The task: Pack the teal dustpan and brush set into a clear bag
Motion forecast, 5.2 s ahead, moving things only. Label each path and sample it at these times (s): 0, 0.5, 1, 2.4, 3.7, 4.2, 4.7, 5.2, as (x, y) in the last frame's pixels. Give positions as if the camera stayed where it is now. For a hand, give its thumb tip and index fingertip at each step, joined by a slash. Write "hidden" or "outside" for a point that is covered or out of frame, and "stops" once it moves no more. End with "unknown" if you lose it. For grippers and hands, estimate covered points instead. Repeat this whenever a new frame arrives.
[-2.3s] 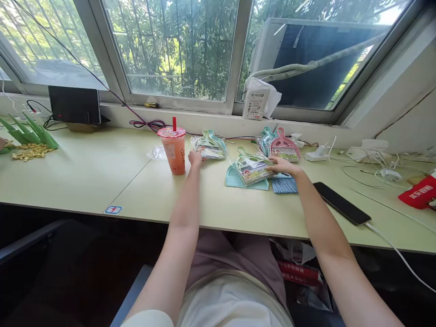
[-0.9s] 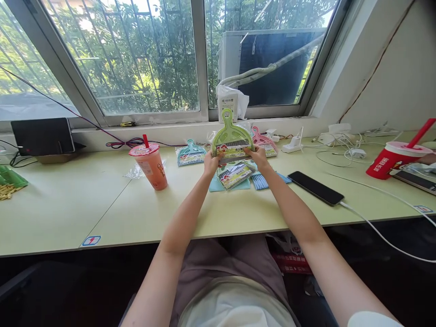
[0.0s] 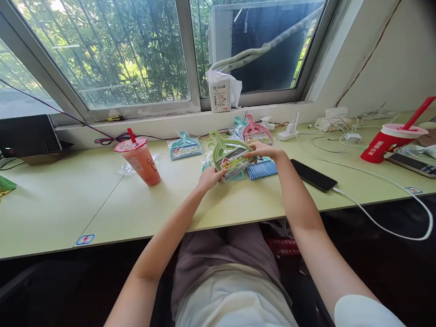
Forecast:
green dustpan set in clear wrapper: (230, 154) (219, 154) (216, 154) (181, 146) (179, 149) (184, 150) stops
green dustpan set in clear wrapper: (234, 169) (220, 164) (218, 165) hidden hidden hidden hidden hidden
teal dustpan: (232, 176) (232, 176) (232, 176) (232, 176) (206, 168) (251, 149) (222, 154) (218, 155)
left hand: (227, 170)/(222, 181) (206, 164)/(204, 169) (209, 168)/(199, 162) (181, 158)/(169, 151) (195, 152)/(197, 148) (214, 152)/(216, 152) (202, 154)/(203, 151) (201, 155)/(205, 152)
right hand: (243, 158)/(245, 155) (229, 158)/(235, 153) (226, 161)/(230, 150) (194, 151)/(197, 151) (230, 165)/(234, 165) (239, 143)/(237, 147) (255, 158)/(257, 157) (249, 158)/(250, 159)

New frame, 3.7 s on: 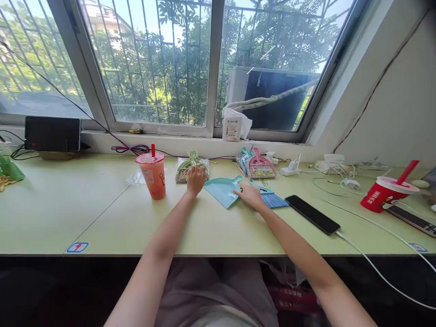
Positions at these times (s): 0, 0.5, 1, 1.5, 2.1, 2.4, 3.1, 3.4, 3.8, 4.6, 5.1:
green dustpan set in clear wrapper: (191, 167) (202, 171) stops
teal dustpan: (223, 190) (276, 181) (243, 180) (241, 181) (264, 190) (269, 191) (258, 191) (242, 183) (241, 181) (247, 185) (250, 185)
teal hand brush with blue bristles: (270, 197) (270, 197) (261, 196) (259, 199) (241, 193) (246, 194) (236, 187) (227, 179) (226, 177) (232, 178) (234, 177)
colorful paper label card: (262, 186) hidden hidden hidden hidden hidden (260, 188) (255, 186) (254, 183) (243, 178) (241, 182)
left hand: (205, 172)/(207, 169) (223, 175)/(224, 176) (211, 175)/(212, 173) (210, 176)/(214, 174) (235, 183)/(231, 182) (237, 182)/(236, 185) (232, 187)/(229, 183) (222, 179)/(216, 175) (223, 180)/(216, 174) (234, 181)/(220, 175) (237, 186)/(220, 173)
right hand: (236, 190)/(239, 191) (247, 171)/(244, 174) (260, 187)/(261, 187) (255, 187)/(255, 187) (242, 175)/(246, 168) unknown

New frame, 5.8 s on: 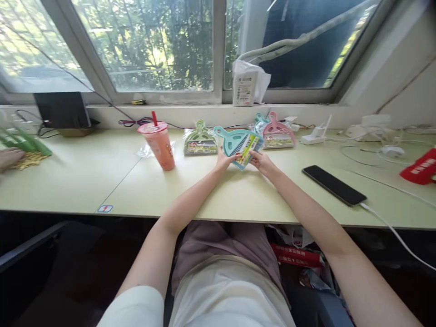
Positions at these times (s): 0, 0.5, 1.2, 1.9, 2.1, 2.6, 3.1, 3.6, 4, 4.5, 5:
teal dustpan: (240, 145) (243, 143) (247, 147) (253, 149) (255, 149) (254, 148) (250, 146) (240, 152) (239, 147) (238, 144) (240, 138)
teal hand brush with blue bristles: (241, 147) (244, 145) (248, 148) (253, 150) (255, 150) (254, 149) (252, 147) (241, 152) (241, 148) (239, 145) (242, 139)
colorful paper label card: (247, 150) (253, 147) (254, 150) (258, 150) (261, 150) (260, 149) (259, 147) (249, 152) (248, 148) (246, 147) (249, 143)
clear plastic bag: (146, 151) (146, 151) (142, 154) (204, 152) (225, 152) (218, 150) (210, 148) (201, 139) (210, 138) (222, 131) (235, 130)
right hand: (247, 152)/(247, 151) (249, 151)/(252, 148) (250, 153)/(254, 152) (253, 154)/(259, 153) (257, 153)/(263, 152) (257, 153)/(261, 151) (257, 151)/(259, 147) (250, 156)/(251, 152) (246, 151)/(248, 148) (243, 151)/(247, 148) (245, 148)/(250, 146)

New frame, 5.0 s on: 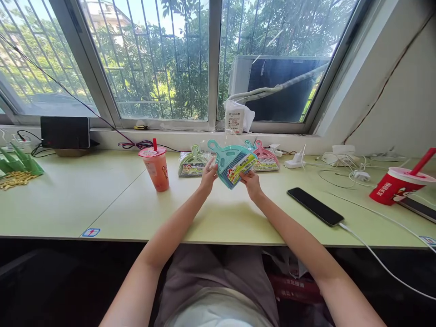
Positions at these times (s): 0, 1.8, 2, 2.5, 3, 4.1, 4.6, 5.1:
colorful paper label card: (241, 168) (240, 169) (242, 170) (238, 171) (242, 170) (238, 169) (234, 171) (232, 172)
left hand: (219, 162)/(214, 156) (231, 174)/(226, 166) (231, 175)/(227, 167) (227, 175)/(223, 168) stops
right hand: (238, 172)/(242, 170) (249, 166)/(256, 159) (257, 162)/(268, 157) (247, 165)/(251, 161) (251, 163)/(248, 161) (239, 169)/(256, 162) (243, 166)/(243, 170) (242, 167)/(243, 170)

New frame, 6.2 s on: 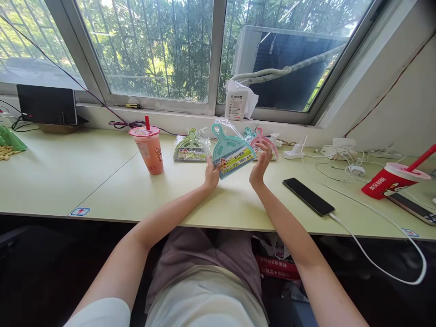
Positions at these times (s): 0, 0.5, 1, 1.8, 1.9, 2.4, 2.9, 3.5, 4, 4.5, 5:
teal dustpan: (231, 151) (233, 153) (234, 155) (224, 147) (227, 147) (235, 149) (235, 151) (234, 154) (238, 158) (239, 156) (241, 154)
teal hand brush with blue bristles: (232, 153) (234, 156) (235, 157) (226, 149) (228, 149) (236, 151) (237, 153) (236, 156) (240, 159) (240, 158) (242, 156)
colorful paper label card: (235, 161) (235, 165) (236, 166) (230, 156) (233, 157) (239, 159) (240, 160) (241, 160) (246, 165) stops
clear plastic bag: (231, 146) (233, 149) (234, 151) (222, 144) (224, 144) (233, 145) (234, 147) (233, 149) (237, 153) (239, 153) (241, 151)
right hand: (260, 151)/(254, 144) (245, 153)/(249, 157) (244, 155)/(254, 154) (234, 159)/(238, 161) (236, 159)/(240, 160) (242, 154)/(246, 154) (241, 154)/(246, 154) (245, 153)/(246, 153) (248, 155)/(250, 154) (251, 155)/(252, 154) (254, 155)/(253, 154)

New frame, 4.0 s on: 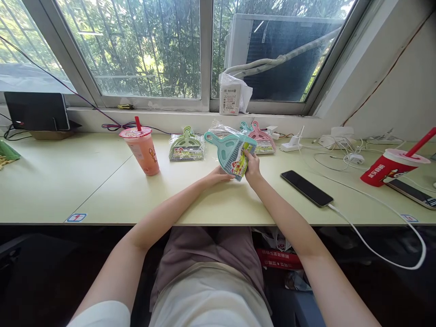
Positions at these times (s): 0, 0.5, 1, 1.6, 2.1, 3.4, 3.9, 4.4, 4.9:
teal dustpan: (234, 153) (234, 151) (236, 149) (234, 153) (227, 151) (225, 156) (227, 159) (225, 154) (229, 152)
teal hand brush with blue bristles: (235, 154) (235, 153) (237, 151) (236, 155) (228, 152) (226, 157) (227, 160) (226, 156) (229, 154)
colorful paper label card: (242, 160) (240, 160) (240, 159) (239, 160) (233, 157) (228, 160) (229, 163) (227, 160) (232, 160)
clear plastic bag: (232, 149) (234, 149) (236, 146) (234, 151) (227, 150) (225, 156) (227, 159) (225, 156) (228, 153)
left hand: (237, 177)/(237, 169) (232, 165)/(231, 159) (231, 161)/(228, 157) (234, 168)/(230, 163) (226, 163)/(222, 160) (215, 165)/(218, 162) (219, 167)/(222, 161) (221, 170)/(219, 156) (224, 165)/(218, 152)
right hand: (244, 150)/(246, 149) (246, 150)/(247, 149) (249, 150)/(249, 149) (246, 152)/(247, 152) (233, 155)/(237, 150) (243, 148)/(242, 150) (243, 149)/(240, 153) (240, 152)/(239, 150) (241, 156)/(244, 156)

